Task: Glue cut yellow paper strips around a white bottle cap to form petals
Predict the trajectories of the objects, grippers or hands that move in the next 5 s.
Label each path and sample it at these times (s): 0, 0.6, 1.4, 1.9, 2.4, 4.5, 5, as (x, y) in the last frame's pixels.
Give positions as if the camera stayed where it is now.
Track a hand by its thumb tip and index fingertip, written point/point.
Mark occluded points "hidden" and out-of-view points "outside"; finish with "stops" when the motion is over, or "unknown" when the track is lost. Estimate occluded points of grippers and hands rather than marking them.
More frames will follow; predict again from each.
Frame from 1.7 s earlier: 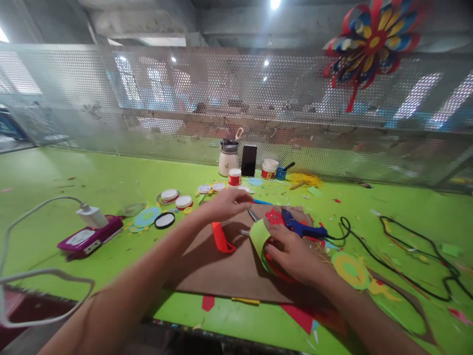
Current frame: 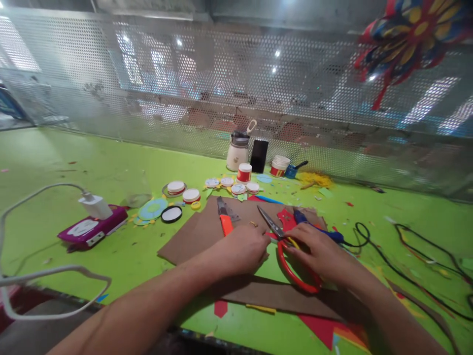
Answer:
red and yellow handled scissors: (287, 247) (294, 242) (292, 240) (297, 229) (315, 216) (281, 240) (281, 231)
light green paper sheet: (272, 266) (296, 264) (315, 275) (315, 275) hidden hidden hidden
thin silver pen: (271, 236) (271, 236) (271, 236) (271, 236) hidden (271, 213) (271, 213)
left hand: (269, 254)/(263, 251) (262, 249)/(254, 256) (258, 208)/(253, 203) (258, 224)/(255, 219) unknown
right hand: (289, 247)/(284, 242) (314, 219)/(311, 225) (289, 246)/(287, 231) (298, 232)/(291, 217) (310, 219)/(306, 201) (279, 248)/(275, 231) (278, 234)/(278, 227)

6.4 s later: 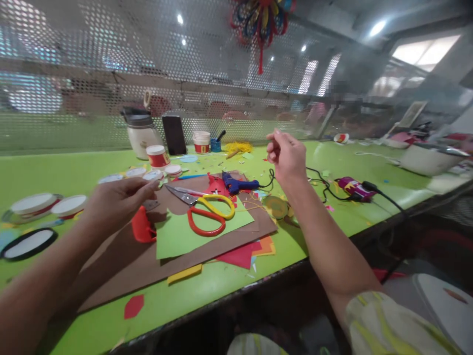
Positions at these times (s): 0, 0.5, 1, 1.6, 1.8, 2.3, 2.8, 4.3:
yellow paper strip: (185, 274) (187, 277) (181, 263) (192, 208) (189, 202) (188, 203) (187, 203) (188, 209)
small green paper cutout: (163, 182) hidden hidden (150, 187) stops
right hand: (274, 128)/(268, 139) (190, 283)/(194, 277) (192, 261)/(191, 267) (185, 214)/(192, 214) (188, 212)/(189, 212) (185, 207)/(191, 216) (188, 207)/(191, 208) (189, 211)/(192, 209)

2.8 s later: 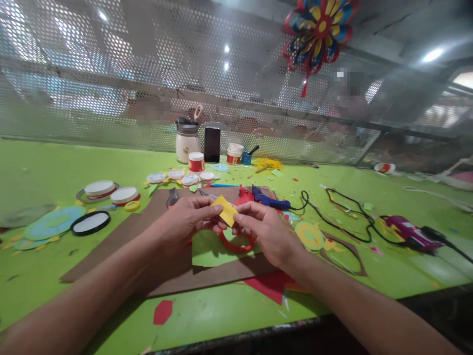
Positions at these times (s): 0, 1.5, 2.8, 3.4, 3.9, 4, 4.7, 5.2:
yellow paper strip: (225, 210) (225, 216) (231, 219) (229, 220) (228, 218) (231, 217) (234, 211) (234, 209)
left hand: (227, 209)/(230, 212) (223, 202)/(234, 218) (231, 216)/(229, 229) (233, 219)/(233, 230) (235, 219)/(231, 226) (238, 220)/(232, 228) (234, 219)/(232, 214) (230, 208)/(222, 210)
right hand: (232, 215)/(233, 216) (231, 220)/(232, 218) (236, 219)/(233, 216) (238, 214)/(236, 211) (235, 215)/(232, 209) (236, 214)/(234, 211) (243, 204)/(244, 207) (244, 203)/(245, 206)

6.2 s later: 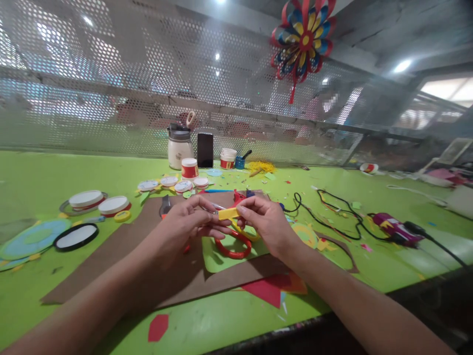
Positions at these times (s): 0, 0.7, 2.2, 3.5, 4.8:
yellow paper strip: (228, 213) (231, 216) (230, 216) (230, 220) (204, 203)
left hand: (221, 215)/(215, 213) (232, 218)/(225, 222) (232, 226)/(226, 231) (233, 231)/(227, 236) (210, 204)/(204, 208)
right hand: (238, 209)/(238, 212) (228, 219)/(227, 216) (229, 226)/(233, 227) (231, 222)/(237, 226) (239, 238)/(227, 229)

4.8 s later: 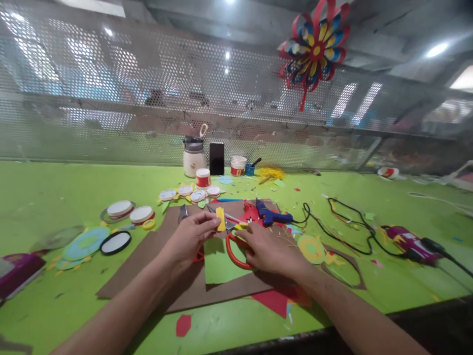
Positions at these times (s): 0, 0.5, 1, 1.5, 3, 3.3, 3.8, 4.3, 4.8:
red and yellow handled scissors: (239, 240) (245, 235) (257, 226) (261, 236) (266, 240) (268, 229) (257, 235) (253, 246) (243, 249)
yellow paper strip: (220, 219) (214, 217) (208, 208) (210, 215) (208, 223) (209, 215) (204, 205) (198, 198) (202, 192)
light green paper sheet: (223, 262) (233, 255) (248, 244) (243, 244) stops
left hand: (226, 220)/(220, 223) (220, 215)/(213, 219) (211, 207)/(209, 211) (211, 212)/(211, 218) (213, 215)/(213, 223) (212, 210)/(211, 214) (205, 205)/(196, 205) (198, 202)/(190, 204) (204, 195)/(198, 199)
right hand: (250, 249)/(239, 239) (253, 251)/(238, 231) (250, 241)/(248, 225) (251, 262)/(249, 234) (255, 259)/(252, 241) (256, 237)/(258, 227) (245, 245)/(243, 233) (240, 255)/(237, 238) (229, 262)/(227, 249)

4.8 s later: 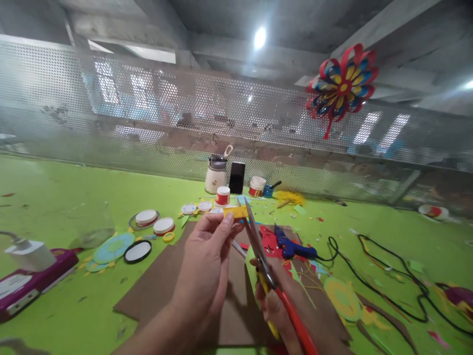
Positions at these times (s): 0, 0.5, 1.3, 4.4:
yellow paper strip: (235, 212) (246, 214) (247, 217) (243, 225)
left hand: (237, 216)/(230, 219) (246, 219)/(240, 221) (249, 222)/(242, 224) (246, 223)/(240, 227)
right hand: (259, 296)/(253, 278) (271, 284)/(258, 273) (266, 282)/(258, 273) (267, 285)/(265, 284)

